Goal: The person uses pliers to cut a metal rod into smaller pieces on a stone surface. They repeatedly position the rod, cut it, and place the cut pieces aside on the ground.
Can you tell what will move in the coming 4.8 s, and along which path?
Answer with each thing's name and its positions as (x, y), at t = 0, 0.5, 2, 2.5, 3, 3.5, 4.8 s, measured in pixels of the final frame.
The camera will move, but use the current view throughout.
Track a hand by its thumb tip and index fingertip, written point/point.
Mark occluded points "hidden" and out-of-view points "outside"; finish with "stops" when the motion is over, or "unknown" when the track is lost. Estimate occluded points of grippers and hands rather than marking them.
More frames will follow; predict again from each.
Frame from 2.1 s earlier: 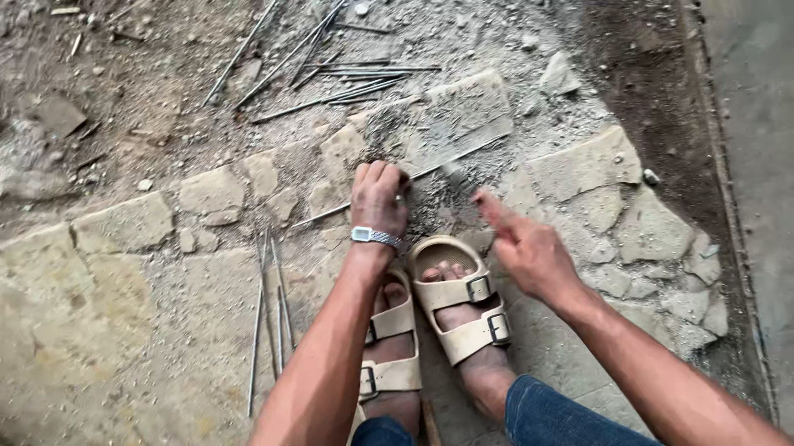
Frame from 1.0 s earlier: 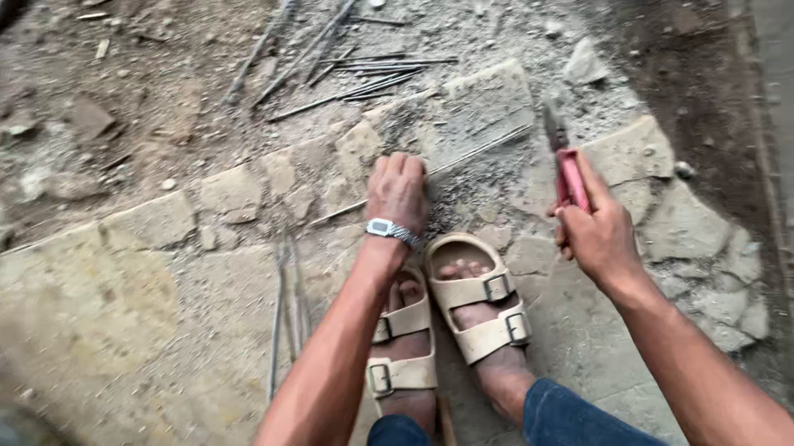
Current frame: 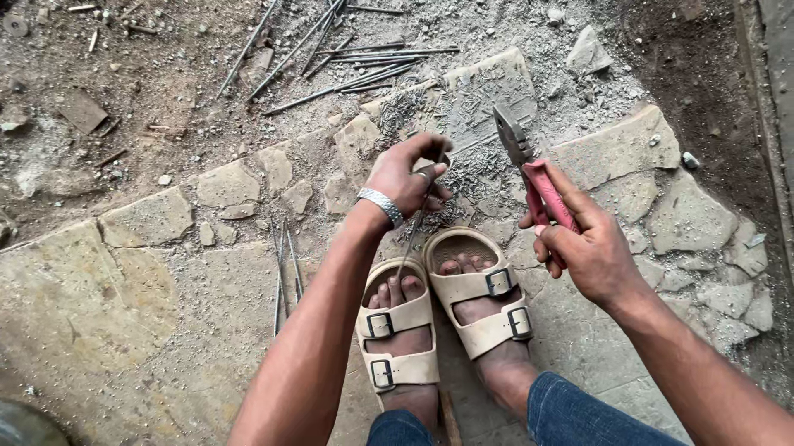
red-handled pliers: (533, 176) (539, 174) (528, 182) (516, 178) (493, 174) (510, 164) (506, 181)
thin metal rod: (424, 204) (412, 157) (424, 149) (422, 155) (425, 153) (426, 150) (425, 162)
left hand: (441, 168)/(446, 153) (425, 154)/(431, 146) (410, 161)/(412, 148) (409, 156)/(410, 148) (408, 157)/(412, 150) (405, 164)/(408, 151) (411, 163)/(416, 156)
right hand: (548, 226)/(543, 156) (553, 224)/(552, 159) (544, 230)/(538, 171) (533, 225)/(528, 166) (509, 212)/(509, 201) (501, 203)/(509, 191) (509, 222)/(510, 224)

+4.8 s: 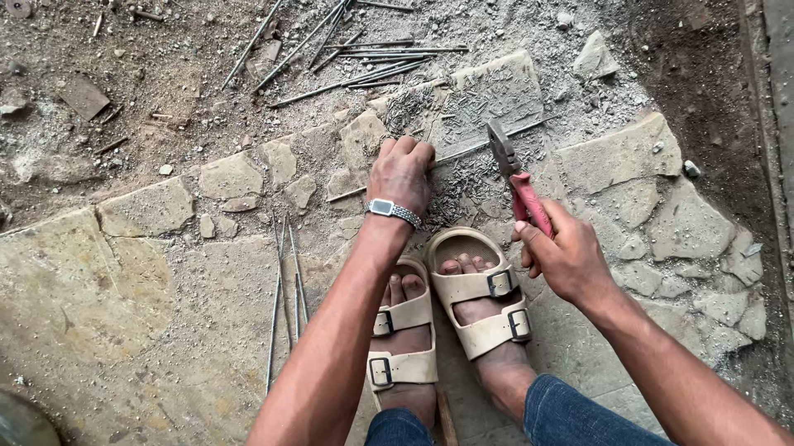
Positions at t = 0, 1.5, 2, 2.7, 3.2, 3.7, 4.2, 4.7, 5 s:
red-handled pliers: (519, 183) (516, 182) (521, 181) (532, 178) (508, 188) (494, 188) (499, 187) (486, 194) (497, 189)
right hand: (521, 224)/(521, 226) (521, 226)/(520, 224) (525, 224)/(524, 223) (526, 213)/(528, 202) (515, 224)/(524, 211) (499, 223)/(515, 218) (495, 218)/(502, 206) (500, 225)/(515, 232) (501, 224)/(511, 224)

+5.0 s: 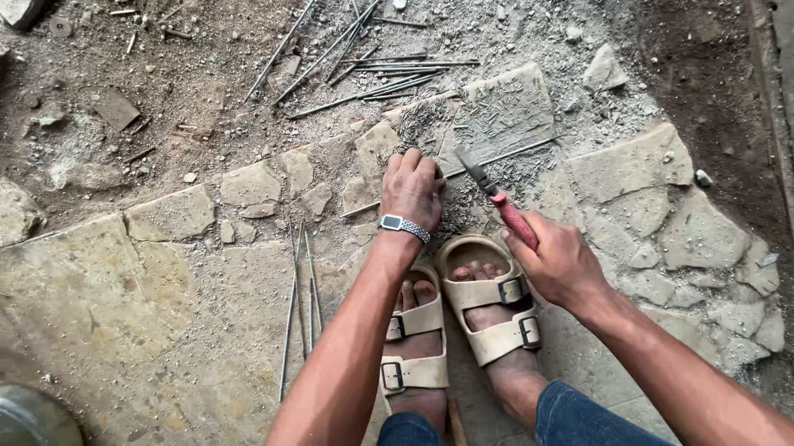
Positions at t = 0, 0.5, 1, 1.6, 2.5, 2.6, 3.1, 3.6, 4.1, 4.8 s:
red-handled pliers: (499, 198) (500, 200) (526, 187) (543, 187) (501, 191) (500, 191) (478, 198) (476, 204) (498, 205) (507, 197)
left hand: (432, 186)/(426, 175) (430, 184)/(425, 173) (430, 184)/(422, 173) (429, 182)/(424, 174) (403, 186)/(400, 183) (402, 188)/(400, 181) (401, 194)/(400, 186) stops
right hand: (502, 233)/(512, 232) (511, 233)/(531, 247) (526, 221)/(539, 233) (537, 223)/(541, 232) (510, 227)/(532, 241) (504, 224)/(520, 234) (489, 232)/(513, 240) (482, 238)/(500, 237) (493, 232)/(508, 234) (515, 229)/(532, 239)

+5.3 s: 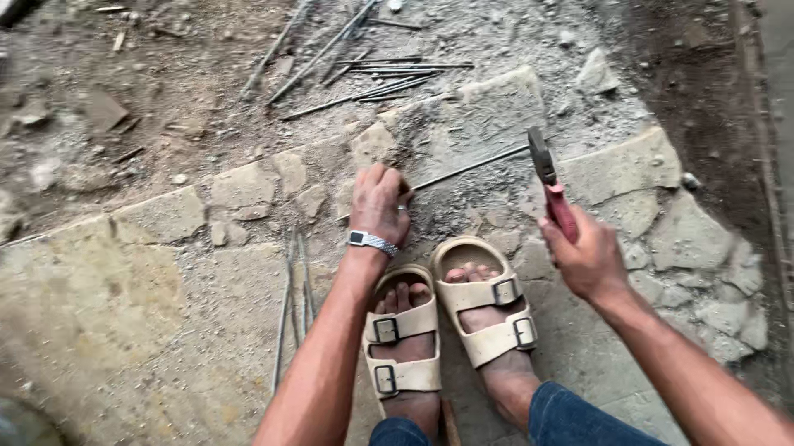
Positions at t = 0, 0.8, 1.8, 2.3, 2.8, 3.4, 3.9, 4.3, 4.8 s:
red-handled pliers: (553, 191) (528, 195) (476, 209) (454, 219) (457, 209) (477, 199) (549, 206) (539, 195) (543, 196)
thin metal rod: (438, 180) (444, 180) (438, 182) (431, 180) (435, 175) (431, 173) (436, 188) (441, 158) (428, 159)
left hand: (404, 195)/(400, 190) (399, 197)/(398, 190) (404, 197)/(395, 192) (377, 205)/(367, 201) (379, 204)/(366, 199) (372, 204)/(362, 200) (395, 214)/(387, 201) (415, 174)/(414, 167) (430, 156)/(433, 143)
right hand: (539, 221)/(547, 232) (519, 227)/(532, 233) (491, 240)/(513, 247) (453, 245)/(467, 242) (472, 237)/(500, 242) (487, 231)/(509, 251) (548, 236)/(538, 251) (540, 226)/(532, 242) (553, 222)/(535, 240)

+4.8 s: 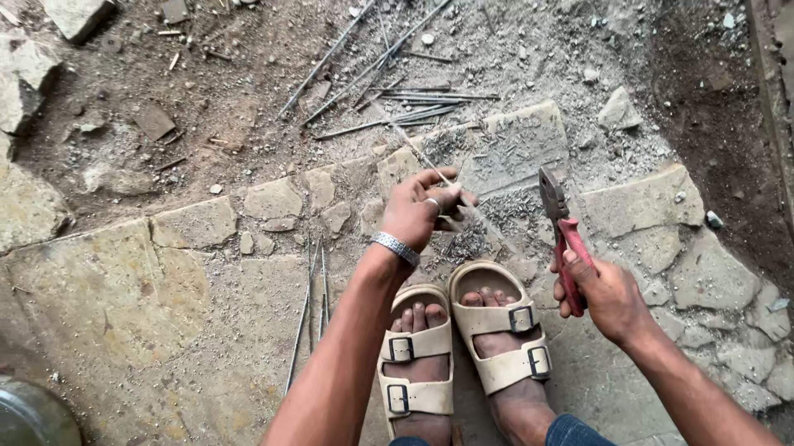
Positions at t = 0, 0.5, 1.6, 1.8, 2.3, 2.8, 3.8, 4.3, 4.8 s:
red-handled pliers: (564, 229) (559, 232) (552, 237) (551, 234) (551, 235) (560, 234) (516, 210) (520, 210) (538, 201)
thin metal rod: (452, 187) (466, 151) (470, 97) (470, 97) (474, 101) (464, 145) (472, 185) stops
left hand: (454, 184)/(457, 172) (461, 141)/(470, 126) (453, 79)/(441, 71) (457, 78)/(444, 74) (461, 81)/(447, 79) (467, 185)/(467, 169) (459, 218)/(457, 206) (456, 230)/(454, 190) (450, 230)/(451, 188)
right hand: (574, 256)/(555, 273) (570, 258)/(553, 277) (564, 262)/(547, 281) (562, 260)/(546, 280) (562, 261)/(545, 280) (556, 269)/(553, 286) (524, 238)/(543, 258) (519, 235)/(537, 248) (540, 229)/(559, 249)

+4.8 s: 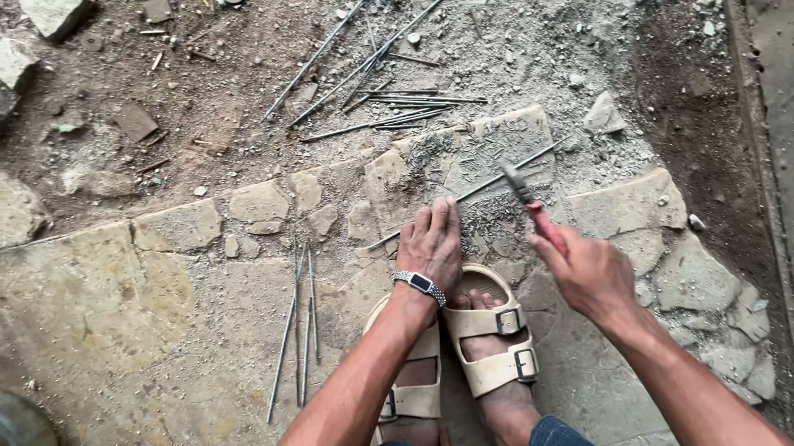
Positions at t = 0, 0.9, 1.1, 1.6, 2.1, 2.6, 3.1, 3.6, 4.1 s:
red-handled pliers: (535, 208) (531, 207) (543, 209) (522, 220) (500, 222) (500, 221) (514, 225) (546, 226) (546, 228)
thin metal rod: (465, 195) (461, 195) (467, 192) (472, 194) (466, 191) (464, 185) (462, 184) (466, 170) (462, 130)
left hand: (445, 237)/(445, 194) (448, 232)/(450, 195) (452, 234)/(451, 196) (453, 232)/(452, 192) (459, 237)/(453, 193) (428, 251)/(420, 206) (425, 220)/(425, 205) (450, 221)/(450, 203) (474, 146)/(472, 151)
right hand: (536, 237)/(555, 256) (542, 236)/(556, 250) (532, 237)/(548, 246) (520, 246)/(536, 250) (508, 250)/(526, 249) (499, 246)/(507, 240) (520, 253)/(526, 261) (550, 253)/(542, 266) (552, 251)/(542, 272)

